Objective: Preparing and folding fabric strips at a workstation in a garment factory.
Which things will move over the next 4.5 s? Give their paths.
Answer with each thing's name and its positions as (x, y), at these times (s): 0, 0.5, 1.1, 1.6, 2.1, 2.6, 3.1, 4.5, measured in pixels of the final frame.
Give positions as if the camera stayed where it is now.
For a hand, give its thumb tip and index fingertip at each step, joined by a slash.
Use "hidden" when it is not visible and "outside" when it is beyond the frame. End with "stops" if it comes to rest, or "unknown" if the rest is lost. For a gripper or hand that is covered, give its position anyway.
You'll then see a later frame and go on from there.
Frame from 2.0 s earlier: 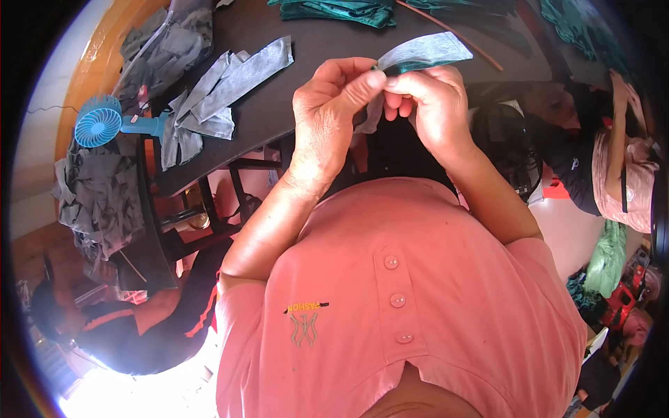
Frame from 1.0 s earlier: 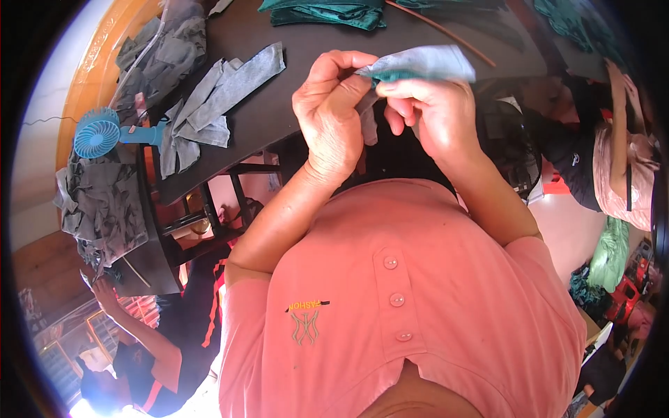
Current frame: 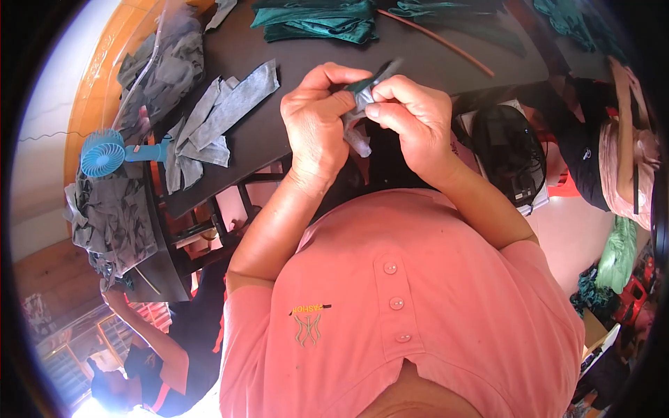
green velvet fabric strip with grey backing: (362, 98) (365, 99) (357, 111) (350, 123) (341, 120) (345, 127) (342, 125) (346, 132)
left hand: (354, 97)/(362, 77) (351, 105)/(362, 89) (343, 124)/(368, 99) (342, 128)/(363, 109) (337, 128)/(355, 106) (340, 131)/(365, 113) (334, 127)/(348, 111) (337, 136)/(349, 107)
right hand: (374, 108)/(379, 107) (378, 104)/(382, 98) (363, 143)/(376, 139) (349, 151)/(361, 148) (353, 121)/(355, 113) (359, 142)/(362, 138) (371, 109)/(360, 102) (359, 107)/(363, 117)

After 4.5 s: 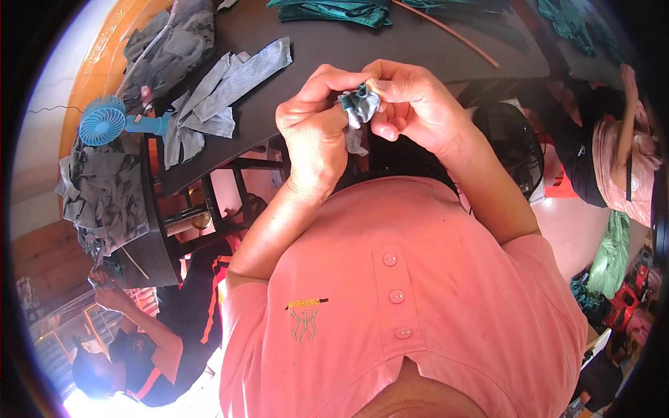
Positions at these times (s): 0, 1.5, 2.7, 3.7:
green velvet fabric strip with grey backing: (359, 106) (383, 87) (322, 67) (346, 89)
left hand: (349, 110)/(365, 81) (381, 81)/(382, 92) (291, 73)/(372, 127) (333, 82)/(367, 153)
right hand: (374, 81)/(376, 92) (386, 63)/(383, 64) (440, 142)/(428, 119) (406, 77)/(399, 75)

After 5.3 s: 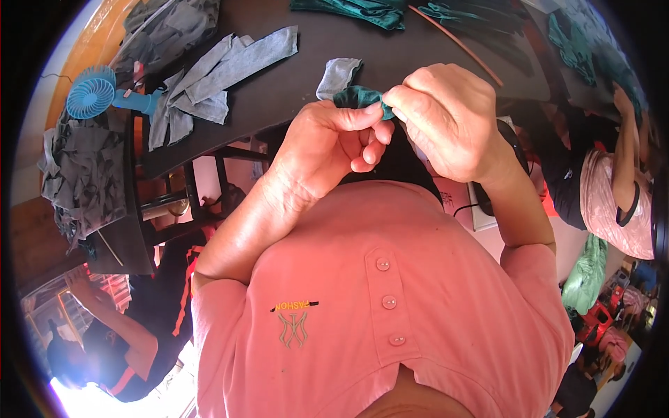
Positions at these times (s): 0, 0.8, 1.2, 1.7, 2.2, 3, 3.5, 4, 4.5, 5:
green velvet fabric strip with grey backing: (353, 96) (361, 101) (364, 114) (368, 112) (349, 123) (440, 141) (420, 113) (385, 98) (386, 85) (370, 67)
left hand: (374, 104)/(381, 126) (389, 112)/(387, 135) (383, 126)/(382, 146) (380, 122)/(374, 172) (375, 132)/(354, 163) (421, 126)/(418, 112) (404, 104)/(398, 105) (373, 76)/(381, 59) (368, 75)/(374, 62) (363, 70)/(365, 56)
right hand: (401, 117)/(405, 102) (419, 109)/(419, 106) (422, 138)/(431, 131) (416, 127)/(432, 119) (383, 117)/(381, 150) (452, 139)/(475, 143) (437, 119)/(455, 127) (386, 124)/(404, 100) (396, 117)/(418, 99) (395, 120)/(410, 104)

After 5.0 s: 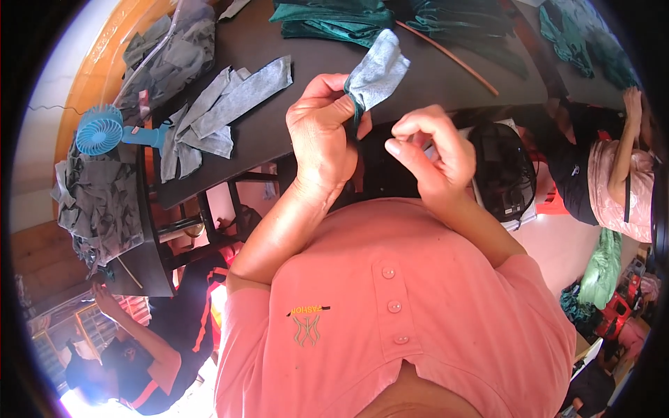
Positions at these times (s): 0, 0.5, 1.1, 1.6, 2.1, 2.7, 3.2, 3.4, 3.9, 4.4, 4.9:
green velvet fabric strip with grey backing: (362, 94) (373, 109) (380, 119) (368, 117) (363, 124) (362, 128) (365, 141) (366, 146) (378, 154) (384, 162) (367, 139)
left hand: (355, 98)/(356, 83) (369, 114)/(370, 100) (362, 128)/(385, 109) (355, 124)/(374, 106) (355, 130)/(377, 110) (357, 130)/(373, 115) (365, 141)/(375, 129) (365, 145)/(375, 134) (383, 153)/(388, 142) (386, 160)/(406, 150) (369, 139)/(383, 128)
right hand: (391, 146)/(403, 129) (386, 123)/(396, 120) (381, 149)/(392, 145) (376, 133)/(385, 127) (372, 141)/(377, 127) (386, 124)/(389, 115) (388, 126)/(393, 119) (391, 129)/(393, 123) (399, 140)/(396, 138) (407, 151)/(395, 140) (392, 142)/(397, 125)

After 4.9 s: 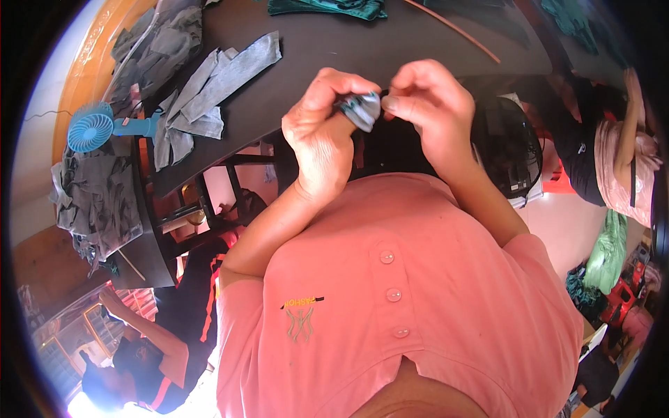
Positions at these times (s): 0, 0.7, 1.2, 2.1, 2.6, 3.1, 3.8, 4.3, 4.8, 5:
green velvet fabric strip with grey backing: (361, 109) (352, 81) (384, 95) (395, 128) (340, 117) (305, 84) (294, 98) (288, 91) (276, 83) (301, 93)
left hand: (363, 109)/(376, 95) (351, 88)/(357, 69) (375, 103)/(375, 93) (395, 136)/(395, 150) (332, 110)/(376, 179) (299, 78)/(360, 105) (330, 92)/(349, 102) (298, 83)/(331, 98) (268, 71)/(307, 90) (282, 74)/(324, 94)
right hand: (388, 111)/(392, 93) (376, 93)/(367, 81) (402, 81)/(403, 64) (359, 69)/(371, 61) (259, 83)/(272, 72) (353, 88)/(361, 71) (366, 98)/(370, 93) (345, 92)/(354, 81) (370, 157)/(383, 145) (368, 102)/(355, 71)

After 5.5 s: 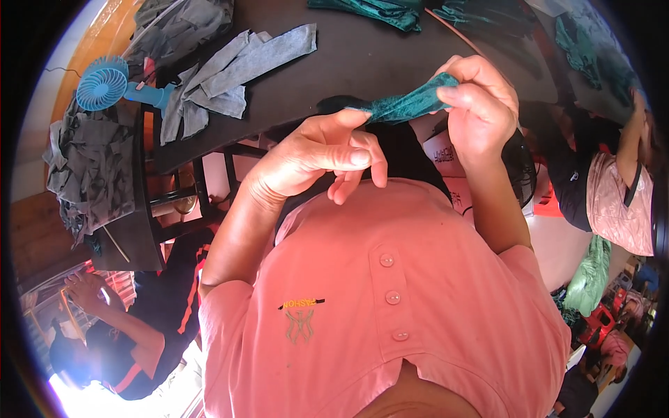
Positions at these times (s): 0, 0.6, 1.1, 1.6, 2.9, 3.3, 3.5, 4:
green velvet fabric strip with grey backing: (406, 104) (399, 105) (424, 77) (411, 101) hidden hidden hidden hidden
left hand: (368, 135)/(367, 157) (413, 167)/(414, 143) (375, 149)/(383, 114) (409, 79)/(406, 64) outside/(178, 398) (166, 407)/(174, 415) (180, 280)/(192, 312) (549, 376)/(452, 365)
right hand: (448, 86)/(447, 83) (392, 63)/(383, 67) (445, 35)/(433, 29) (399, 93)/(416, 101) (421, 64)/(427, 63) (401, 72)/(408, 71) (404, 69)/(411, 69) (409, 68)/(416, 67)

